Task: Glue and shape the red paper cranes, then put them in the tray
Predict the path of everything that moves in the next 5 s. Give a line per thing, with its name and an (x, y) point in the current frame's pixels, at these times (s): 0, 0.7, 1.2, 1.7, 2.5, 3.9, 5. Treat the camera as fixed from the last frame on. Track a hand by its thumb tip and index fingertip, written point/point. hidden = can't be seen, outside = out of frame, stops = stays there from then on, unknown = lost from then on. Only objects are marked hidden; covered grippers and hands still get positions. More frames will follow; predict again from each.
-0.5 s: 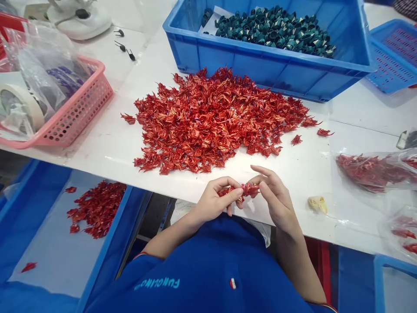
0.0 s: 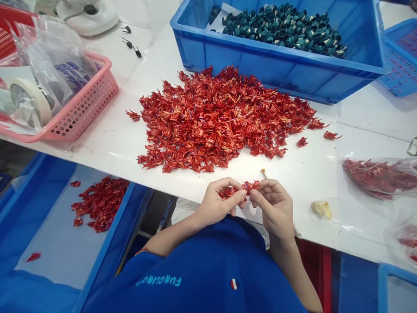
red paper crane: (250, 187) (246, 192) (147, 179) (87, 193) hidden hidden hidden
small bunch of red paper cranes: (227, 192) (222, 198) (136, 199) (83, 199) hidden hidden hidden
left hand: (252, 191)/(242, 195) (242, 193)/(240, 195) (147, 183)/(145, 186) (102, 181)/(94, 191) (211, 169)/(212, 164) (244, 194)/(237, 197) (239, 188)/(236, 190)
right hand: (250, 190)/(255, 189) (242, 199)/(254, 196) (260, 191)/(264, 186) (295, 200)/(295, 198) (304, 188)/(307, 187) (247, 196)/(249, 193) (243, 188)/(254, 176)

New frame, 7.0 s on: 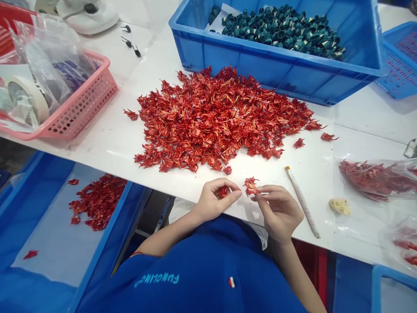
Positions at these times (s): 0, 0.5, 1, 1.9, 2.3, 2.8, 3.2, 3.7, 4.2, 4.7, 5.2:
long white-handled brush: (302, 202) (302, 202) (302, 202) (302, 202) (302, 202) (303, 196) (315, 210) (331, 204) (327, 201) (324, 196) (327, 193)
red paper crane: (223, 191) (223, 191) (222, 192) (224, 199) (229, 201) (227, 193) (225, 191) (226, 192) (228, 192) stops
red paper crane: hidden (244, 190) (246, 193) (245, 192) (250, 193) (247, 188) (246, 189) (245, 195) (246, 197) stops
left hand: (243, 192)/(240, 193) (244, 194)/(245, 184) (246, 196)/(243, 187) (240, 196)/(238, 199) (244, 196)/(244, 201) (244, 192)/(239, 195) (245, 192)/(237, 194) (243, 193)/(236, 196) (243, 195)/(237, 198) stops
right hand: (256, 194)/(262, 199) (244, 201)/(240, 205) (244, 199)/(249, 194) (245, 197)/(248, 197) (249, 198)/(266, 198) (296, 187)/(299, 185) (315, 194)/(331, 190) (293, 189)/(275, 190) (271, 188)/(257, 194) (268, 187)/(258, 195) (273, 184)/(261, 195)

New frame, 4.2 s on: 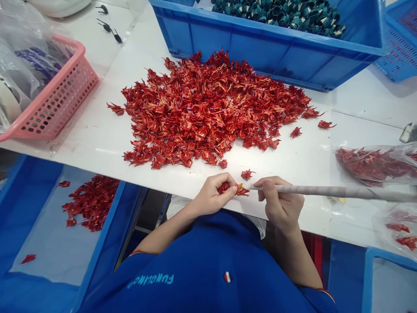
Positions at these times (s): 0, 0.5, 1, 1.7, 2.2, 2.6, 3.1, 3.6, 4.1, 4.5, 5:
long white-handled brush: (326, 191) (323, 186) (325, 183) (321, 181) (329, 202) (315, 242) (319, 240) (330, 195) (291, 192) stops
red paper crane: (223, 187) (224, 188) (224, 189) (224, 189) (223, 187) (221, 187) (219, 185) (215, 187) (210, 189) (213, 190) (220, 190)
red paper crane: (247, 174) (247, 174) (247, 174) (247, 174) (247, 174) (247, 174) (247, 174) (247, 174) (247, 174) (245, 173) (244, 185)
red paper crane: (242, 190) (242, 193) (243, 192) (243, 193) (245, 189) (245, 185) (242, 184) (235, 179) (224, 179) (225, 186) hidden
left hand: (239, 189)/(233, 192) (239, 189)/(234, 193) (239, 190)/(235, 194) (240, 190)/(236, 195) (241, 188)/(238, 192) (240, 187)/(237, 189) (239, 185)/(233, 188) (231, 180)/(225, 183) (221, 175)/(214, 181) (226, 178)/(224, 176) (247, 188)/(237, 191)
right hand: (267, 181)/(253, 188) (264, 180)/(254, 188) (269, 176)/(257, 188) (266, 178)/(256, 192) (279, 183)/(267, 185) (259, 198)/(250, 203) (277, 205)/(267, 203) (331, 202)/(336, 189) (284, 183)/(284, 175) (245, 175)/(247, 177) (245, 187)/(248, 186)

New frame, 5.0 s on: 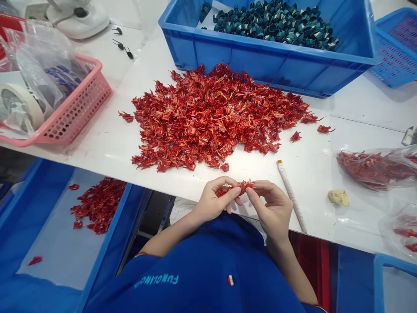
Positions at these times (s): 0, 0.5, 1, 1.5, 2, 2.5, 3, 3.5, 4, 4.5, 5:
long white-handled brush: (292, 197) (292, 197) (292, 197) (292, 197) (292, 197) (292, 197) (292, 197) (292, 197) (289, 190) (311, 216) (317, 192)
red paper crane: (222, 191) (222, 192) (217, 199) (120, 194) hidden hidden hidden hidden hidden hidden hidden
red paper crane: (245, 186) (243, 186) (237, 187) (132, 172) hidden hidden hidden hidden hidden hidden hidden
red paper crane: (225, 167) (225, 167) (225, 167) (225, 167) (227, 177) (225, 185) (227, 184) (230, 185) (234, 183) stops
left hand: (247, 189)/(239, 193) (241, 189)/(236, 195) (233, 191)/(234, 194) (134, 180)/(131, 179) (99, 180)/(101, 179) (225, 188)/(220, 196) (229, 189)/(221, 196) (227, 191)/(224, 197) (237, 190)/(227, 192) stops
right hand: (246, 189)/(248, 188) (243, 193)/(246, 190) (236, 193)/(255, 191) (224, 175)/(220, 165) (222, 179)/(230, 176) (229, 185)/(227, 189) (226, 189)/(227, 187) (229, 189)/(245, 186) (286, 181)/(292, 180) (314, 189)/(309, 176) (259, 186)/(255, 188)

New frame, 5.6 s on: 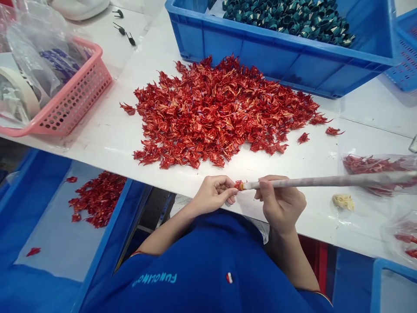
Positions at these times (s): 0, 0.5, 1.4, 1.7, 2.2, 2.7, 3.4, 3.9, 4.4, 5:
long white-handled brush: (323, 182) (328, 183) (329, 206) (333, 247) (315, 260) (303, 229) (301, 198) (304, 203) stops
red paper crane: (239, 185) (239, 185) (241, 185) (238, 179) (237, 179) (237, 179) (202, 176) (201, 179) (200, 181) (215, 200)
red paper crane: hidden hidden hidden hidden hidden hidden hidden hidden (222, 172) (230, 185)
left hand: (246, 191)/(235, 192) (246, 191)/(234, 192) (245, 190)/(233, 191) (240, 185)/(231, 186) (238, 184)/(232, 184) (236, 183)/(231, 184) (199, 176)/(200, 162) (209, 178)/(206, 176) (215, 180)/(212, 178) (225, 185)/(224, 191)
right hand: (256, 179)/(253, 182) (259, 179)/(253, 184) (262, 179)/(258, 177) (264, 193)/(267, 200) (251, 195)/(251, 203) (279, 192)/(286, 188) (293, 191)/(294, 181) (222, 168)/(219, 163) (225, 173)/(223, 172) (232, 191)/(236, 189)

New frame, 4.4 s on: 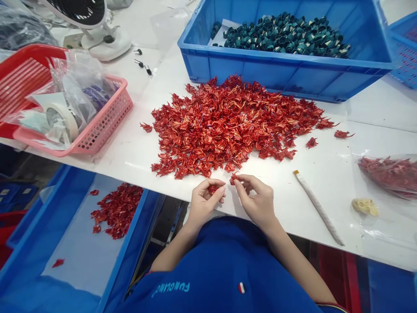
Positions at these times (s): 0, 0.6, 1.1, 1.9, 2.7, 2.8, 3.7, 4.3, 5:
long white-handled brush: (318, 207) (318, 207) (318, 207) (318, 207) (318, 207) (318, 207) (318, 207) (316, 199) (302, 220)
red paper crane: (213, 189) (230, 207) (225, 201) (225, 203) (236, 203) (236, 204) (235, 211) (229, 197) (231, 199)
red paper crane: (233, 180) (243, 192) (245, 191) (248, 194) (254, 196) (254, 196) (254, 199) (251, 192) (247, 186)
left hand: (228, 188)/(225, 186) (238, 191)/(236, 198) (241, 195)/(239, 202) (248, 197)/(244, 207) (257, 201)/(249, 206) (257, 199)/(249, 209) (256, 206)/(250, 215) (250, 194)/(244, 200) (244, 192)/(246, 197)
right hand: (237, 180)/(235, 180) (245, 198)/(249, 195) (244, 196)/(248, 197) (246, 202)/(250, 196) (254, 197)/(256, 199) (255, 197)/(256, 200) (259, 201)/(258, 202) (305, 188)/(309, 184) (274, 200)/(265, 199)

